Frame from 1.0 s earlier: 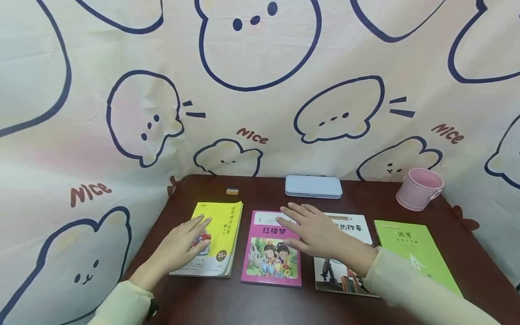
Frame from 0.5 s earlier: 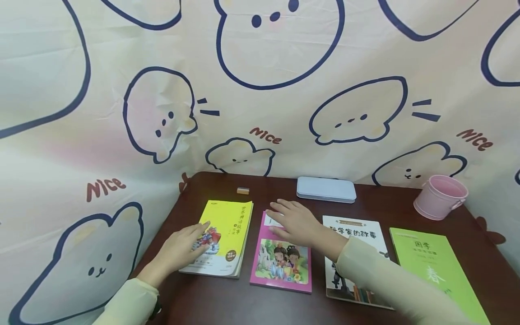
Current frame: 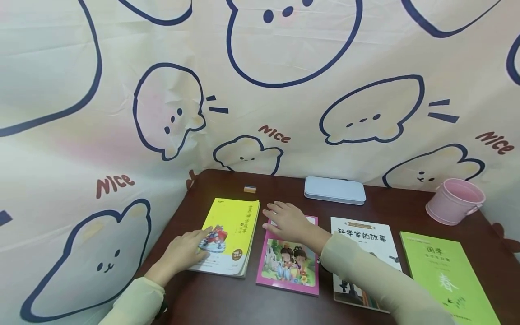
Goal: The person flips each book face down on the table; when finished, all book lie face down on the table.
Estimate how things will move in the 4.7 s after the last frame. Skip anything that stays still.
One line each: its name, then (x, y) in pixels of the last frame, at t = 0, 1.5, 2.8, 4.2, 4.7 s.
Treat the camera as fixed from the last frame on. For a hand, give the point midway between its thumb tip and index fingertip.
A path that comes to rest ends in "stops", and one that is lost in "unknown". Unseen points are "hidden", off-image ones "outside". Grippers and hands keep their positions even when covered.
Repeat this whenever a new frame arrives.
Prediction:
yellow book: (227, 235) (226, 236) (204, 233) (218, 218) (226, 220)
left hand: (204, 242) (195, 256) (167, 233) (199, 237) (218, 244)
right hand: (258, 219) (248, 209) (233, 215) (224, 188) (241, 185)

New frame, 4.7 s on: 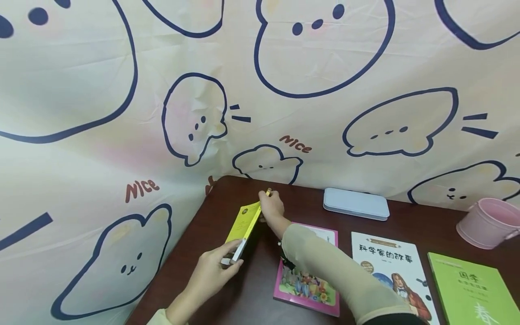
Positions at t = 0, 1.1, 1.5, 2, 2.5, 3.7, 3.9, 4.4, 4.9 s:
yellow book: (245, 228) (243, 245) stops
left hand: (237, 253) (213, 274) (212, 274) (215, 274) (255, 267) (284, 293) stops
right hand: (260, 193) (266, 211) (266, 218) (266, 217) (304, 215) (320, 232) stops

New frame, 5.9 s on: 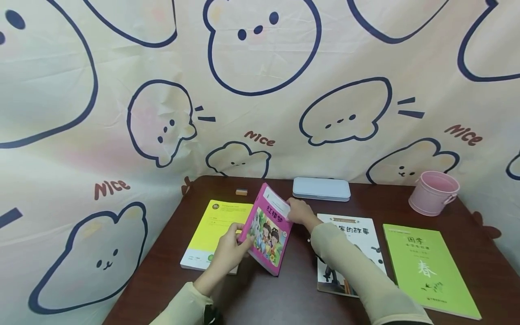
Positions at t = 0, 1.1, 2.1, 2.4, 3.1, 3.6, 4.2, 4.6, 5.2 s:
pink book: (267, 228) (272, 226) (279, 232) (279, 233) (280, 238) stops
left hand: (246, 234) (265, 238) (260, 254) (259, 256) (260, 258) (261, 261) (263, 261) (275, 259) (316, 265)
right hand: (282, 211) (276, 185) (293, 199) (296, 207) (300, 210) (299, 214) (300, 216) (324, 206) (349, 220)

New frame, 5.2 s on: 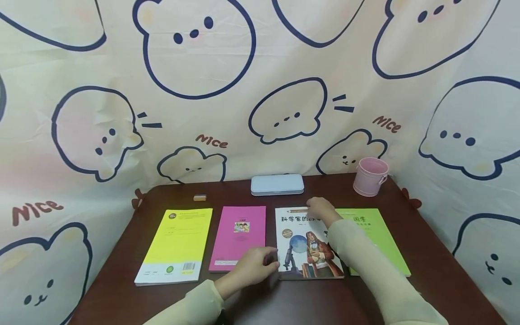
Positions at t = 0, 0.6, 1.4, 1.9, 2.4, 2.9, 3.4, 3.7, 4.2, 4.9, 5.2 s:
white illustrated book: (306, 242) (306, 242) (307, 242) (305, 240) (299, 239) (296, 236) (288, 229) (285, 223) (292, 221) (294, 220) (302, 225)
left hand: (273, 257) (281, 270) (275, 254) (281, 251) (275, 241) (276, 238) (269, 228) (271, 227) (283, 231) (290, 235) (301, 246)
right hand: (303, 211) (307, 213) (308, 213) (309, 213) (311, 213) (310, 216) (300, 211) (292, 207) (296, 190) (291, 182) (301, 185)

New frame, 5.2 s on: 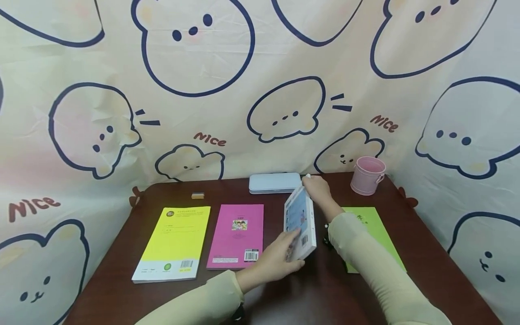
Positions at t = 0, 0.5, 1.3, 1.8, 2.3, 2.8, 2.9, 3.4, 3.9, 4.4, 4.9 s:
left hand: (298, 244) (292, 266) (287, 269) (284, 265) (288, 264) (312, 260) (319, 261) (335, 266) (342, 258) (343, 253) (335, 246)
right hand: (299, 183) (310, 193) (316, 209) (316, 211) (318, 210) (340, 204) (344, 207) (353, 209) stops

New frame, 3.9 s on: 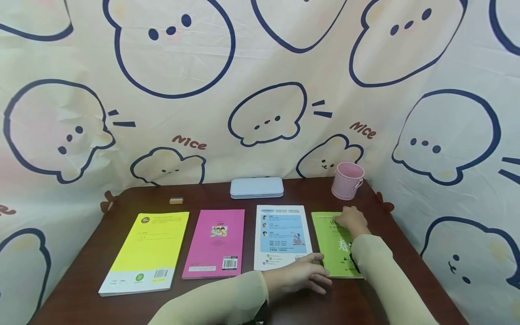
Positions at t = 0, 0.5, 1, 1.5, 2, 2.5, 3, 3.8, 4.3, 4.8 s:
green book: (344, 243) (345, 244) (344, 243) (343, 243) (339, 235) (334, 231) (336, 231) (348, 233) (344, 236) (344, 239)
left hand: (321, 264) (322, 258) (315, 251) (329, 251) (330, 238) (332, 235) (338, 238) (341, 263) (336, 268) (335, 276)
right hand: (335, 214) (334, 214) (334, 215) (334, 220) (328, 208) (324, 198) unknown

